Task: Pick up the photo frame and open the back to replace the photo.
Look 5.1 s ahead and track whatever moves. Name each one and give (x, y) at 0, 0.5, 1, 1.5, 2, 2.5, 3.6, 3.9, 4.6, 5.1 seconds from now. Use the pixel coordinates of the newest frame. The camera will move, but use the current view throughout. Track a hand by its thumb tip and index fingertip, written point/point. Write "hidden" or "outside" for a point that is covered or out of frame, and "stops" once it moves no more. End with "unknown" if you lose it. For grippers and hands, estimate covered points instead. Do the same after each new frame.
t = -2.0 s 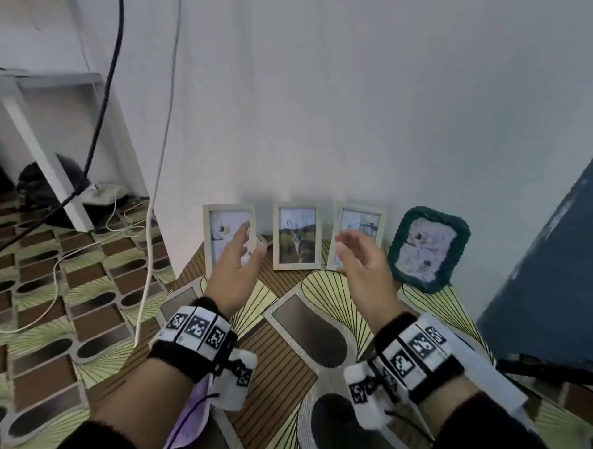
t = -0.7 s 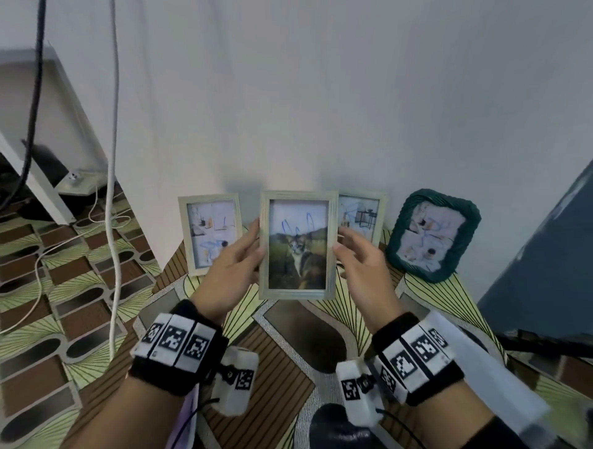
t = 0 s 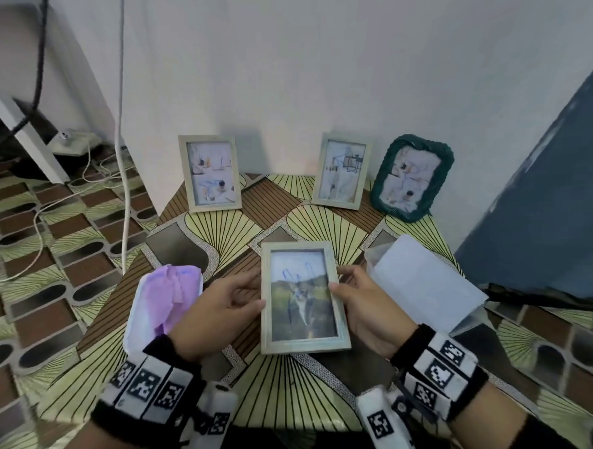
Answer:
pale wooden photo frame: (303, 297) (308, 302) (280, 295) (276, 313) (282, 314) (283, 313) (283, 314) (282, 314) (281, 316) (283, 319)
brown backing board with stand: hidden hidden (285, 296) (276, 313) (282, 314) stops
left hand: (262, 301)/(279, 270) (289, 292)/(287, 304) (280, 273)/(286, 284) (250, 314)/(256, 304) (252, 322)/(262, 301) (287, 343)/(265, 304) (285, 343)/(263, 310) (257, 320)/(261, 306) (251, 297)/(240, 300) (256, 301)/(254, 292)
right hand: (329, 282)/(328, 269) (337, 280)/(332, 270) (298, 303)/(286, 295) (304, 325)/(293, 312) (304, 310)/(301, 308) (305, 305)/(311, 310) (309, 297)/(313, 297) (308, 294)/(308, 295) (282, 274)/(288, 273) (272, 268)/(290, 271)

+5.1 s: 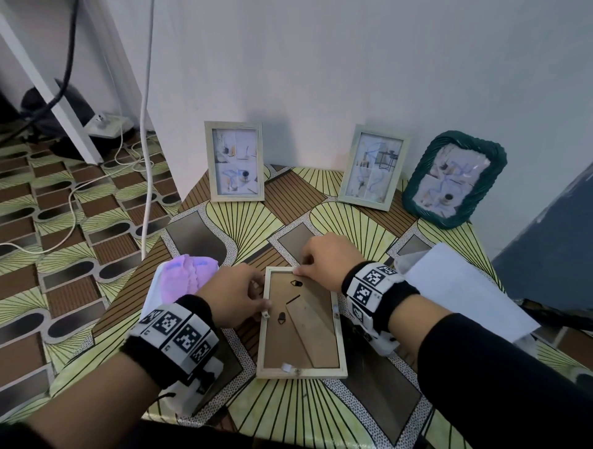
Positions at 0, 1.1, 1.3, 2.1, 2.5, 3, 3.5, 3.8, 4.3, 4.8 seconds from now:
pale wooden photo frame: (301, 322) (305, 322) (305, 322) (304, 321) (311, 323) (306, 318) (308, 316) (314, 320) (322, 319) (323, 323)
brown backing board with stand: (301, 321) (307, 322) (308, 322) (306, 321) (312, 322) (313, 318) (316, 315) (324, 317) (335, 317) (332, 321)
left hand: (274, 301)/(272, 291) (300, 331)/(320, 299) (304, 327)/(328, 301) (303, 303)/(318, 282) (312, 306)/(325, 289) (313, 295)/(326, 284) (315, 292)/(332, 301) (333, 317)/(340, 291) (345, 305)/(349, 285) (298, 341)/(306, 319)
right hand: (292, 267)/(312, 272) (333, 342)/(325, 302) (334, 349)/(326, 300) (334, 351)/(328, 290) (343, 357)/(333, 296) (340, 358)/(340, 292) (344, 355)/(337, 288) (348, 355)/(338, 291) (369, 335)/(352, 312) (357, 341)/(347, 319)

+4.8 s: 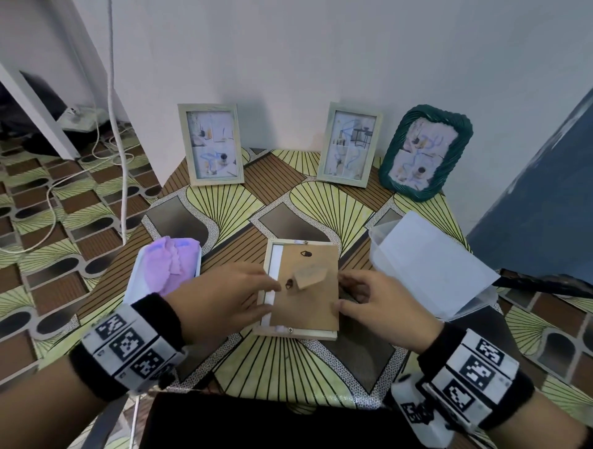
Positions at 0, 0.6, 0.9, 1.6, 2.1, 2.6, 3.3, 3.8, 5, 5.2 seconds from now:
pale wooden photo frame: (298, 289) (296, 292) (296, 291) (297, 289) (302, 287) (302, 289) (300, 288) (301, 287) (313, 290) (314, 289)
brown backing board with stand: (307, 287) (306, 286) (305, 285) (312, 286) (335, 276) (303, 263) (295, 274) (245, 265) (243, 292) (251, 302)
left hand: (275, 308)/(284, 289) (279, 327)/(274, 329) (280, 333)/(281, 323) (267, 294)/(273, 250) (282, 296)/(277, 255) (256, 252)/(269, 234) (295, 264)/(296, 251) (234, 244)/(258, 235) (265, 257)/(278, 239) (299, 275)/(301, 241)
right hand: (331, 304)/(320, 284) (330, 310)/(319, 281) (331, 310)/(326, 282) (329, 295)/(332, 278) (352, 276)/(347, 261) (321, 270)/(323, 248) (328, 316)/(327, 300) (316, 314)/(316, 294) (329, 316)/(320, 279) (334, 281)/(332, 256)

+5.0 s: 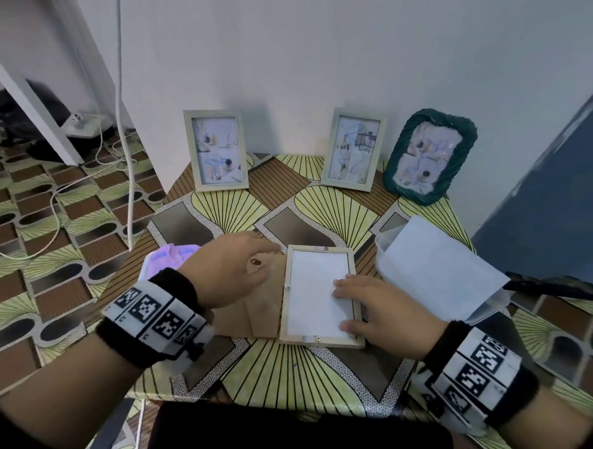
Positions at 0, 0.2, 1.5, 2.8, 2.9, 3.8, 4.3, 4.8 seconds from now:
pale wooden photo frame: (321, 295) (322, 294) (323, 295) (325, 293) (327, 293) (326, 294) (338, 292) (338, 292)
brown backing board with stand: (250, 298) (279, 284) stops
cat photo with white back: (318, 294) (318, 294) (318, 294) (318, 294) (318, 294) (325, 291) (326, 277) (371, 241)
left hand: (273, 263)/(285, 244) (307, 280)/(308, 246) (312, 287)/(298, 253) (314, 285)/(298, 251) (313, 285)/(297, 251) (312, 286)/(296, 254) (311, 269)/(305, 243) (341, 225)/(337, 197)
right hand: (337, 321)/(328, 284) (342, 286)/(339, 261) (324, 280)/(336, 256) (324, 282)/(335, 255) (324, 282)/(335, 254) (323, 287)/(328, 251) (372, 249)/(370, 227) (433, 276)/(423, 260)

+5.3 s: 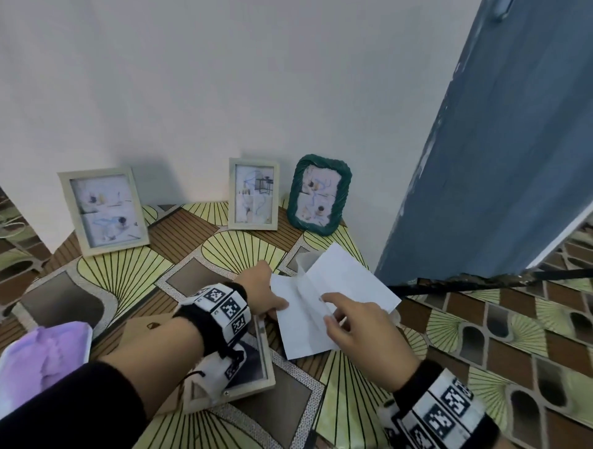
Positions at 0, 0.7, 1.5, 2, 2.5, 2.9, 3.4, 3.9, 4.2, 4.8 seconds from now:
pale wooden photo frame: (236, 359) (236, 359) (236, 359) (236, 359) (236, 359) (226, 348) stops
brown backing board with stand: (148, 347) (148, 347) (148, 347) (148, 347) (148, 347) (148, 347) (148, 347) (126, 381) (96, 419) (87, 385)
cat photo with white back: (304, 317) (313, 329) (321, 339) (287, 310) stops
white photo sheet: (348, 285) (348, 285) (348, 294) (343, 223) (254, 296) (222, 341) (204, 353) (196, 362) (200, 367) (200, 367)
left hand: (287, 304)/(270, 280) (313, 288)/(296, 260) (325, 308)/(321, 280) (291, 272)/(274, 229) (192, 338)/(199, 304) (193, 385)/(194, 322) (193, 387)/(194, 321) (173, 408)/(163, 333) (151, 445)/(152, 358) (161, 364)/(168, 347)
right hand: (323, 314)/(316, 296) (351, 280)/(351, 271) (378, 274)/(381, 280) (382, 213)/(380, 220) (289, 292)/(287, 277) (253, 335)/(251, 315) (238, 363)/(251, 350) (233, 371)/(226, 334) (235, 375)/(228, 334) (237, 380)/(229, 346)

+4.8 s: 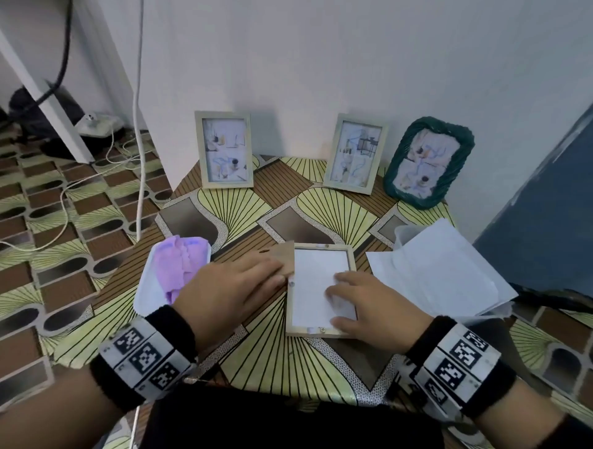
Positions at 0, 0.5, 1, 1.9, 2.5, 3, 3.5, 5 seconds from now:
brown backing board with stand: (266, 268) (299, 278) (310, 286) (298, 275) (318, 286) (333, 288) (331, 287) (326, 288)
left hand: (283, 282)/(281, 272) (312, 315)/(308, 305) (299, 318)/(306, 264) (286, 278)/(307, 260) (305, 298)/(341, 275) (322, 298)/(355, 271) (316, 302)/(335, 260) (294, 278)/(294, 276)
right hand: (329, 318)/(322, 288) (345, 298)/(346, 270) (361, 297)/(350, 277) (359, 297)/(349, 279) (358, 297)/(350, 284) (370, 294)/(352, 285) (358, 284)/(361, 294) (330, 305)/(350, 301)

